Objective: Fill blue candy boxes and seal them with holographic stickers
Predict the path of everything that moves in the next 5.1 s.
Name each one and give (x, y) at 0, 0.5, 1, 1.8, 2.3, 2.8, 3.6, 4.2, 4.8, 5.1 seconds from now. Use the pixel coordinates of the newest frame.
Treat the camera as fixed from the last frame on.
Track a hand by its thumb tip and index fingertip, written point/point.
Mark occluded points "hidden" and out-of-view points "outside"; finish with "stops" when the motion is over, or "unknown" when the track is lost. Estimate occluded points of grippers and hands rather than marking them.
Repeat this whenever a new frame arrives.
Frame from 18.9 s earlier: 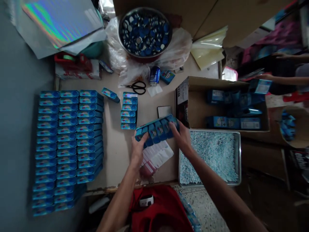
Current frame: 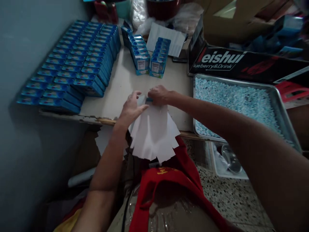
blue and white tray carton: (154, 126) (144, 117) (147, 118) (145, 118) (147, 120) (158, 119) (147, 111) (147, 113) (150, 131) (158, 134)
left hand: (143, 107)/(140, 96) (156, 129)/(152, 132) (151, 117)/(148, 121) (153, 128)/(144, 127) (144, 133)/(142, 132) (141, 120)/(139, 123) (146, 115)/(143, 121) (149, 125)/(142, 123) (154, 114)/(149, 105) (150, 116)/(150, 107)

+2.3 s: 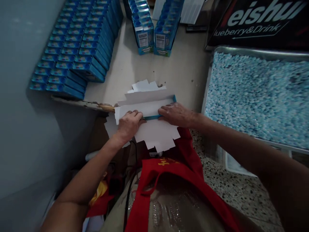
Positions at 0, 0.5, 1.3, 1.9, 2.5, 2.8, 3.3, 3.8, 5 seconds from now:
blue and white tray carton: (146, 108) (157, 109) (144, 98) (145, 101) (148, 120) (156, 123) (159, 121) (162, 126) (168, 122)
left hand: (143, 122)/(141, 121) (138, 108)/(136, 111) (143, 103)/(141, 109) (147, 114)/(141, 111) (152, 102)/(147, 91) (149, 104)/(150, 94) (149, 103)/(150, 93) (151, 105)/(154, 101) (160, 101)/(162, 94)
right hand: (159, 117)/(160, 115) (178, 86)/(160, 87) (151, 99)/(150, 103) (150, 110)/(152, 108) (163, 115)/(160, 119) (165, 118)/(162, 117) (170, 105)/(168, 97) (166, 99)/(162, 100) (169, 98)/(165, 90)

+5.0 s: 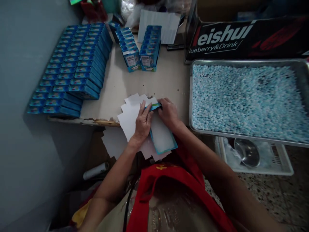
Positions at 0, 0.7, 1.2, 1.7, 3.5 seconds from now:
blue and white tray carton: (161, 131) (159, 130) (158, 131) (160, 130) (174, 70)
left hand: (151, 112)/(153, 106) (148, 111)/(149, 109) (146, 108)/(146, 105) (149, 130)/(145, 121) unknown
right hand: (160, 108)/(156, 101) (155, 109)/(155, 109) (150, 107)/(151, 106) (149, 105)/(148, 108) (149, 101)/(147, 92)

